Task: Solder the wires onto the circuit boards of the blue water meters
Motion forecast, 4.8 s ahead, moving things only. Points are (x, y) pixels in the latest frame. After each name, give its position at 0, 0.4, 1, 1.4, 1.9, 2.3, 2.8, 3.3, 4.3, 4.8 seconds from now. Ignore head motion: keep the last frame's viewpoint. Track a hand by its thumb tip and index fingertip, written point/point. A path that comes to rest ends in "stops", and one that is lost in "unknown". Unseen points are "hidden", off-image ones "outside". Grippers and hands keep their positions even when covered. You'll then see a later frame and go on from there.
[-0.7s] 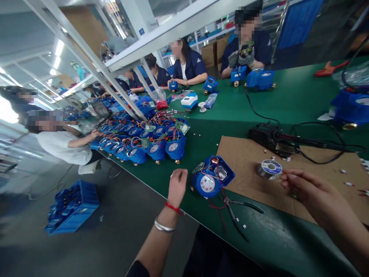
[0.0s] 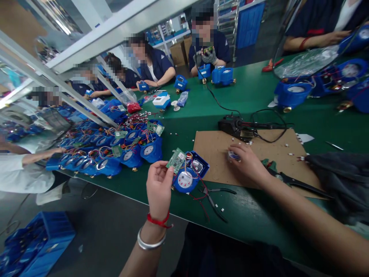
blue water meter: (189, 174) (189, 174) (189, 174) (189, 173) (204, 154) (206, 152) (206, 153) (208, 150) (205, 151) (205, 151)
green circuit board with display: (176, 161) (209, 158) (209, 165) (210, 162) (225, 153) (226, 153) (227, 154) stops
spool of solder wire: (234, 156) (226, 162) (231, 162) stops
left hand: (173, 167)/(167, 164) (210, 165)/(205, 154) (175, 172)/(170, 161) (187, 169)/(183, 163) (203, 153)/(197, 145) (205, 151)/(199, 142) (206, 153)/(199, 142) (211, 154)/(206, 137) (211, 133)/(218, 134) (235, 172)/(233, 165)
right hand: (231, 158)/(228, 149) (226, 161)/(221, 154) (214, 163)/(209, 161) (218, 161)/(210, 158) (232, 152)/(227, 152) (235, 152)/(229, 154) (237, 149)/(230, 154) (233, 153)/(231, 148) (232, 154)/(230, 149) (231, 155)/(230, 151)

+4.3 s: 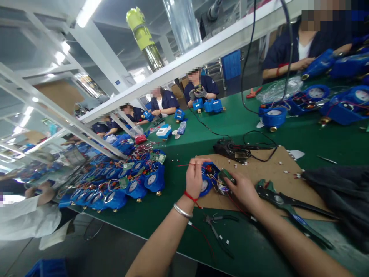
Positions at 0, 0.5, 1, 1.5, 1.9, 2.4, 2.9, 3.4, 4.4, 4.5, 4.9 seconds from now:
black soldering iron: (250, 148) (250, 148) (250, 148) (253, 148) (270, 148) (294, 156) (276, 191) (275, 195) stops
left hand: (200, 162)/(206, 162) (230, 196)/(228, 189) (222, 194)/(224, 190) (221, 193)/(224, 190) (223, 195)/(224, 193) (222, 193)/(223, 193) (222, 192)/(223, 193) (222, 192)/(223, 193) (221, 191)/(221, 191) stops
right hand: (227, 178)/(226, 173) (227, 179)/(225, 174) (226, 178)/(224, 175) (239, 147)/(239, 149) (250, 148)/(255, 145) (283, 154)/(285, 159) (256, 188)/(259, 187) (256, 191)/(259, 190) (258, 193)/(259, 191) stops

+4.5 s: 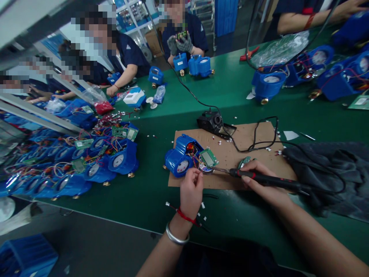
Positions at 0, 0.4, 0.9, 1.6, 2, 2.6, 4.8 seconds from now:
left hand: (201, 174)/(201, 174) (201, 174)/(201, 174) (201, 174)/(201, 174) (196, 193)/(201, 185) (192, 184)/(200, 175) (195, 181)/(199, 176) unknown
right hand: (242, 177)/(243, 174) (243, 177)/(243, 174) (243, 176)/(242, 173) (248, 172)/(248, 168) (244, 172)/(244, 170) (245, 173)/(245, 169) unknown

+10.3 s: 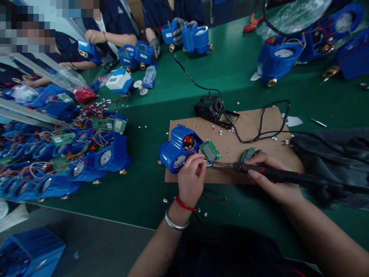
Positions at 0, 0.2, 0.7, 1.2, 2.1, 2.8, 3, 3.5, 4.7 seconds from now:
black soldering iron: (268, 172) (268, 172) (275, 172) (282, 170) (289, 169) (287, 167) (285, 168) (279, 168) (270, 172)
left hand: (204, 164)/(207, 165) (204, 165)/(207, 165) (204, 165)/(207, 165) (204, 165)/(207, 165) (196, 193)/(200, 191) (206, 170)/(208, 162) (205, 169)/(208, 166) (206, 168)/(208, 168) (204, 167)/(206, 167)
right hand: (248, 172)/(247, 166) (247, 172)/(247, 166) (255, 171)/(255, 165) (265, 167)/(263, 161) (276, 164)/(272, 160) (272, 164)/(269, 159) (270, 165)/(268, 160) (262, 167)/(260, 162) (250, 171)/(249, 166)

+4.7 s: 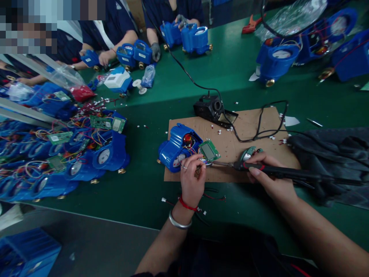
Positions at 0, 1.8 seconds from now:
black soldering iron: (269, 170) outside
right hand: (249, 169)/(247, 165) (366, 58)/(355, 58)

